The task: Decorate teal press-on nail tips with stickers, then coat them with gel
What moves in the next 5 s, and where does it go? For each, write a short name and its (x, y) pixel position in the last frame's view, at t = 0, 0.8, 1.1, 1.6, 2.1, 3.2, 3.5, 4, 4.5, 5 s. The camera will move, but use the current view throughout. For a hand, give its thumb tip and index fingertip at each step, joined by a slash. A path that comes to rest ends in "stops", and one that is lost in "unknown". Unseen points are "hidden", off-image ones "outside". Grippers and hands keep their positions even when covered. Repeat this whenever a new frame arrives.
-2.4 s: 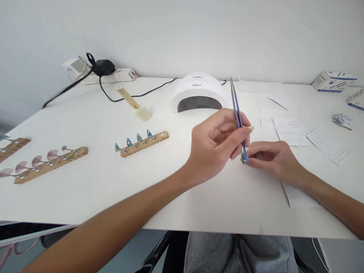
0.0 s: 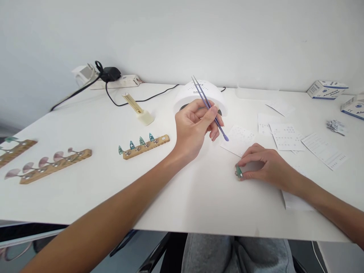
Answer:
blue-purple tweezers: (210, 108) (222, 131) (225, 136) (224, 138) (222, 147) (224, 150) stops
white sheet of star stickers: (239, 141) (245, 142) (247, 145) (248, 143) (250, 132) (246, 136) stops
left hand: (222, 105)/(217, 110) (229, 130)/(228, 139) (231, 136)/(229, 145) (231, 137)/(229, 146) (231, 140)/(220, 151) (232, 146)/(220, 154) (234, 147)/(221, 156) (234, 148)/(222, 156) (231, 147)/(219, 154) (231, 147)/(220, 155)
right hand: (238, 175)/(237, 168) (244, 151)/(249, 133) (247, 155)/(248, 134) (250, 142)/(251, 130) (249, 129)/(259, 144) (246, 133)/(261, 149) (245, 135)/(253, 150) (244, 136)/(253, 150) (247, 136)/(259, 149) (246, 136)/(257, 150)

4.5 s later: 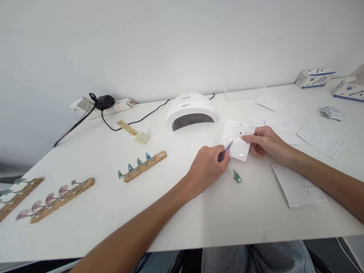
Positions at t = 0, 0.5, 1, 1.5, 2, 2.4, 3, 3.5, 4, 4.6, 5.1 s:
blue-purple tweezers: (220, 159) (220, 158) (220, 158) (221, 157) (221, 157) (220, 157) (213, 153) (215, 144) (212, 147) stops
left hand: (226, 152)/(215, 162) (226, 152)/(215, 162) (227, 152)/(217, 162) (228, 151)/(218, 163) (228, 151)/(219, 162) (228, 151)/(217, 162) (224, 137)/(223, 153) (222, 143)/(227, 139) (222, 145)/(225, 144) (220, 145)/(223, 148) (219, 144)/(222, 147)

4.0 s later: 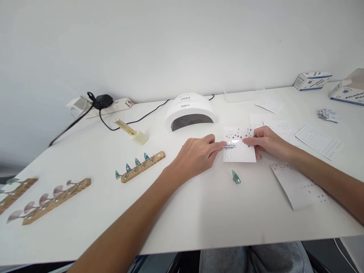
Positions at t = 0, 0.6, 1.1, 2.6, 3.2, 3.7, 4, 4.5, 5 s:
blue-purple tweezers: (212, 148) (211, 147) (211, 146) (213, 146) (214, 142) (214, 143) (214, 142) (219, 151) (218, 152)
teal nail tip on small stand: (236, 177) (236, 177) (236, 177) (236, 177) (236, 177) (234, 177) (240, 156) (244, 141) (244, 140)
left hand: (221, 146)/(224, 145) (219, 145)/(222, 149) (218, 145)/(221, 147) (222, 145)/(224, 146) (222, 141)/(221, 145) (222, 142)/(221, 146) (222, 139)/(220, 144) (227, 148)/(228, 153) (226, 148)/(228, 153)
right hand: (240, 141)/(252, 150) (240, 142)/(250, 151) (240, 142)/(252, 151) (246, 136)/(253, 126) (242, 188)/(232, 174) (233, 181)/(232, 181) (239, 158)/(237, 159) (240, 145)/(239, 141) (240, 144)/(240, 141)

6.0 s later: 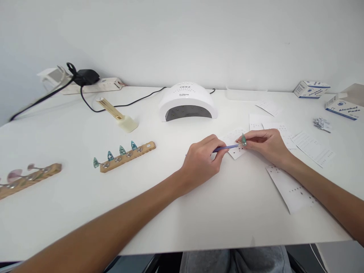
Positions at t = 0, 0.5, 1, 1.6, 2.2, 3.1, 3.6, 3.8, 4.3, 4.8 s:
blue-purple tweezers: (216, 150) (216, 150) (216, 151) (206, 113) (208, 129) (208, 129) (191, 118) (190, 117) (191, 118) (193, 119)
teal nail tip on small stand: (244, 140) (244, 140) (244, 139) (235, 154) (231, 160) (231, 163) (234, 162) (230, 166) (223, 187) (223, 187)
left hand: (225, 147)/(226, 151) (225, 147)/(226, 152) (225, 148)/(226, 153) (217, 115)/(212, 122) (225, 127)/(210, 135) (227, 131)/(212, 140) (209, 111)/(195, 124) (208, 110)/(194, 123) (208, 112)/(195, 123) (210, 112)/(199, 123)
right hand: (239, 144)/(239, 141) (240, 144)/(239, 141) (239, 142)/(239, 141) (231, 159)/(230, 159) (228, 169)/(230, 167) (228, 171)/(226, 166) (230, 167)/(229, 166) (228, 171)/(227, 170) (222, 187)/(221, 190) (233, 172)/(231, 169)

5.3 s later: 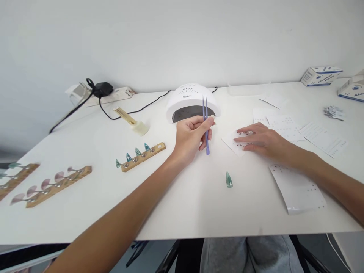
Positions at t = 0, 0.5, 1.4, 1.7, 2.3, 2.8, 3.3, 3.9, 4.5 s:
blue-purple tweezers: (206, 125) (216, 131) (207, 129) (209, 129) (220, 141) (222, 149) stops
white sheet of star stickers: (239, 142) (242, 143) (237, 129) (240, 123) (248, 122) (247, 118) stops
left hand: (216, 116)/(214, 127) (222, 132)/(221, 142) (227, 130)/(216, 137) (219, 122)/(216, 135) (228, 139)/(226, 141) (229, 146)/(226, 151) stops
right hand: (244, 145)/(234, 141) (242, 154)/(245, 129) (244, 136)/(254, 146) (242, 136)/(248, 147) (245, 133)/(246, 140) (246, 131)/(247, 142) stops

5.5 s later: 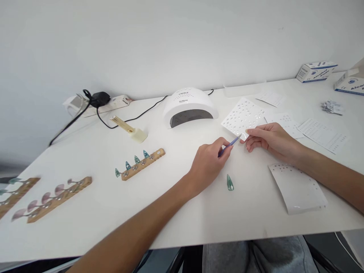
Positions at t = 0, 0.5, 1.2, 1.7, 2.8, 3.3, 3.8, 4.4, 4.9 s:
blue-purple tweezers: (221, 152) (222, 152) (219, 135) (217, 142) (216, 140) (215, 138) (213, 133) (216, 135) (219, 148)
teal nail tip on small stand: (230, 183) (230, 183) (230, 183) (230, 183) (230, 183) (230, 183) (230, 183) (242, 145) (244, 136)
white sheet of star stickers: (243, 119) (242, 120) (238, 124) (237, 126) (236, 129) (237, 132) (232, 132) stops
left hand: (230, 147)/(228, 152) (231, 148)/(229, 152) (227, 136)/(224, 134) (224, 140)/(225, 141) (223, 140)/(224, 142) (223, 137)/(223, 138) (220, 133)/(216, 134) (223, 135)/(218, 138) (228, 143)/(230, 146)
right hand: (244, 131)/(246, 141) (243, 131)/(249, 143) (242, 131)/(252, 141) (243, 133)/(253, 145) (243, 136)/(256, 147) (252, 137)/(249, 137) (232, 194)/(226, 182) (238, 149)/(238, 149) (239, 139)/(239, 137)

